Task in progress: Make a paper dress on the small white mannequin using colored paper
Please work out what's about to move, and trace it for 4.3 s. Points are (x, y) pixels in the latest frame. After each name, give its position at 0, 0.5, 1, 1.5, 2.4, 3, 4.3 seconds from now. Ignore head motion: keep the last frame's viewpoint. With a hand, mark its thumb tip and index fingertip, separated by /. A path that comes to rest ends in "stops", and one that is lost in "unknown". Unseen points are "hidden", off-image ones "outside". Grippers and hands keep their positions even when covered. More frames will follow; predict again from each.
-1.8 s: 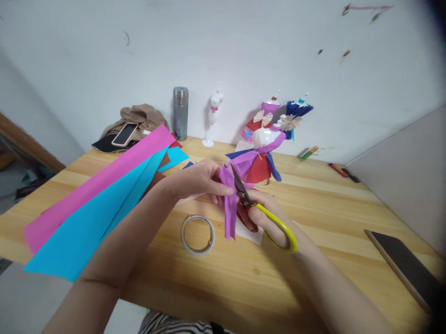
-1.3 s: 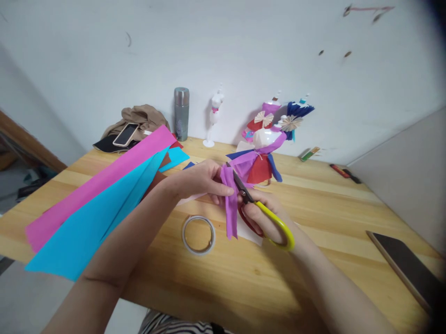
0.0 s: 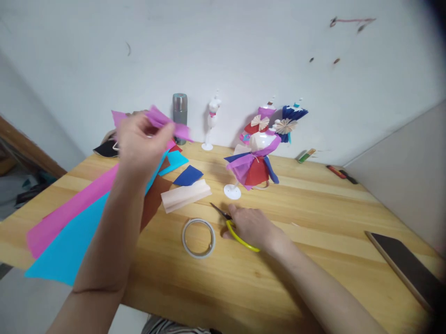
narrow purple paper strip: (168, 123) (237, 177) (256, 175) (248, 177) (248, 187) (248, 182) (240, 178)
small purple paper sheet: (121, 119) (136, 141) stops
left hand: (173, 126)/(172, 133) (239, 167)/(232, 176) (253, 178)/(249, 177) (247, 171)/(240, 166) (239, 188)/(237, 192) (235, 180)/(240, 184) (253, 183)/(251, 189)
right hand: (225, 229)/(228, 215) (224, 213)/(223, 189) (266, 177)/(264, 185) (258, 178)/(259, 186) (257, 185)/(261, 185) (260, 184)/(268, 185) (253, 185)/(257, 178)

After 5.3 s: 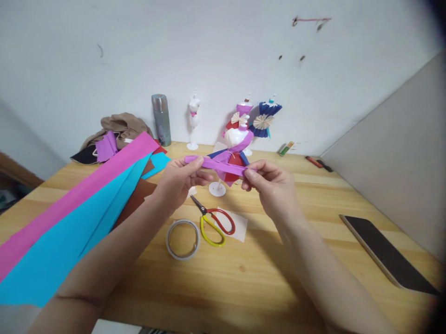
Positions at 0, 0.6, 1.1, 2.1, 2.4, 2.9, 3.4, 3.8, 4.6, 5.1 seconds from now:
narrow purple paper strip: (218, 166) (221, 167) (224, 168) (225, 171) (223, 176) (223, 175) (222, 168) (224, 164) (226, 158) (221, 168)
left hand: (209, 157)/(210, 163) (209, 163)/(208, 166) (204, 166)/(209, 162) (212, 164)/(210, 152) (215, 176)/(211, 185) (213, 173)/(210, 182) (208, 171)/(212, 167) (206, 168)/(214, 164) (199, 144)/(207, 153) (213, 166)/(208, 163)
right hand: (241, 169)/(245, 174) (246, 167)/(250, 170) (252, 171)/(254, 168) (245, 173)/(246, 176) (237, 177)/(243, 177) (238, 177)/(240, 170) (241, 172)/(243, 174) (248, 167)/(250, 169) (259, 164)/(261, 162) (247, 175)/(250, 158)

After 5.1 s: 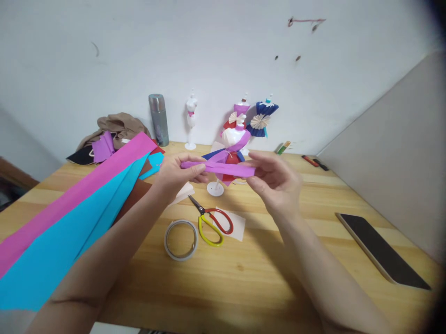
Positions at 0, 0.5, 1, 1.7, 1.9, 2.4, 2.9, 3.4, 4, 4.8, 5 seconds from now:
narrow purple paper strip: (219, 168) (217, 169) (219, 170) (220, 171) (223, 172) (222, 176) (218, 175) (217, 174) (218, 176) (218, 181) (218, 186)
left hand: (210, 166)/(206, 163) (211, 167)/(207, 160) (210, 170)/(207, 167) (203, 169)/(208, 164) (203, 172)/(208, 168) (209, 173)/(208, 174) (203, 175)/(209, 166) (198, 173)/(201, 175) (203, 172)/(189, 180) (202, 183)/(197, 185) (201, 188)/(194, 189)
right hand: (244, 175)/(247, 158) (235, 172)/(235, 167) (234, 174)/(240, 174) (242, 175)/(243, 167) (246, 176)/(245, 169) (257, 168)/(246, 175) (235, 179)/(236, 173) (237, 180)/(240, 175) (234, 178)/(233, 173) (233, 182)/(242, 187) (234, 188)/(244, 190)

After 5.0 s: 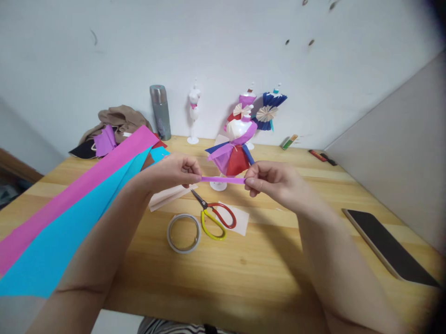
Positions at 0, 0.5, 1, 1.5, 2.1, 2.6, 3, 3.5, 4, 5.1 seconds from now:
narrow purple paper strip: (222, 180) (219, 181) (228, 195) (223, 196) (220, 191) (210, 196) (216, 189) (224, 182) (216, 166) (206, 164)
left hand: (204, 182)/(197, 183) (196, 183)/(197, 178) (229, 189)/(221, 197) (221, 197)/(217, 202) (222, 194)/(210, 198) (225, 194)/(214, 198) (213, 198)/(213, 195) (206, 192)/(201, 190) (217, 194)/(203, 205) (219, 158)/(222, 185)
right hand: (239, 182)/(249, 184) (240, 184)/(251, 186) (225, 194)/(237, 199) (227, 195)/(239, 198) (234, 181)/(245, 190) (227, 185)/(243, 194) (235, 182)/(246, 186) (242, 176)/(251, 182) (240, 176)/(238, 180) (230, 173)/(238, 180)

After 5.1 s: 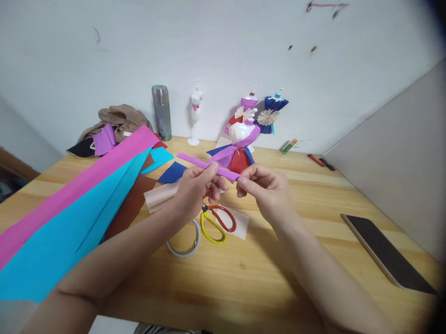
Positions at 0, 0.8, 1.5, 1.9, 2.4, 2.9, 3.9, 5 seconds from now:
scissors with yellow and red handles: (213, 218) (213, 218) (213, 218) (213, 218) (209, 217) (216, 202) (250, 196) (248, 195)
narrow purple paper strip: (208, 166) (211, 168) (210, 166) (206, 169) (183, 151) (180, 147) (190, 152) (191, 154)
left hand: (221, 161)/(224, 188) (214, 161)/(221, 175) (227, 168)/(229, 170) (229, 179)/(230, 182) (202, 154)/(206, 156) (206, 153)/(211, 156) (210, 162)/(211, 167) (213, 165)/(212, 171)
right hand: (233, 176)/(241, 183) (231, 178)/(239, 181) (230, 178)/(239, 180) (227, 179)/(235, 182) (214, 223)/(216, 220) (214, 208)/(211, 192) (244, 205)/(227, 185) (235, 201)/(227, 192)

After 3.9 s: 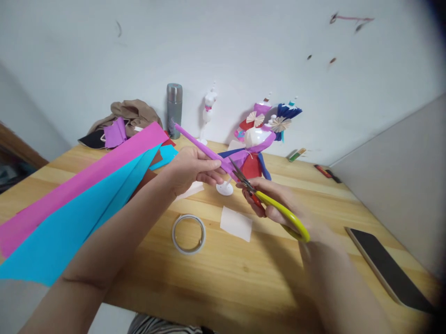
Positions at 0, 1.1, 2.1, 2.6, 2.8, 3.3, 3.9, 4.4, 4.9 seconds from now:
narrow purple paper strip: (207, 151) (206, 153) (214, 160) (214, 160) (213, 161) (214, 161) (220, 166) stops
left hand: (225, 163)/(227, 168) (228, 166)/(227, 172) (235, 176)/(233, 183) (231, 174)/(232, 182) (230, 173)/(232, 182) (231, 173)/(231, 181) (236, 183)/(237, 189) stops
right hand: (258, 208)/(239, 187) (248, 204)/(239, 194) (243, 208)/(243, 198) (243, 208)/(241, 197) (241, 207)/(242, 198) (241, 204)/(239, 192) (238, 207)/(249, 203) (239, 211)/(246, 206) (235, 209)/(246, 204)

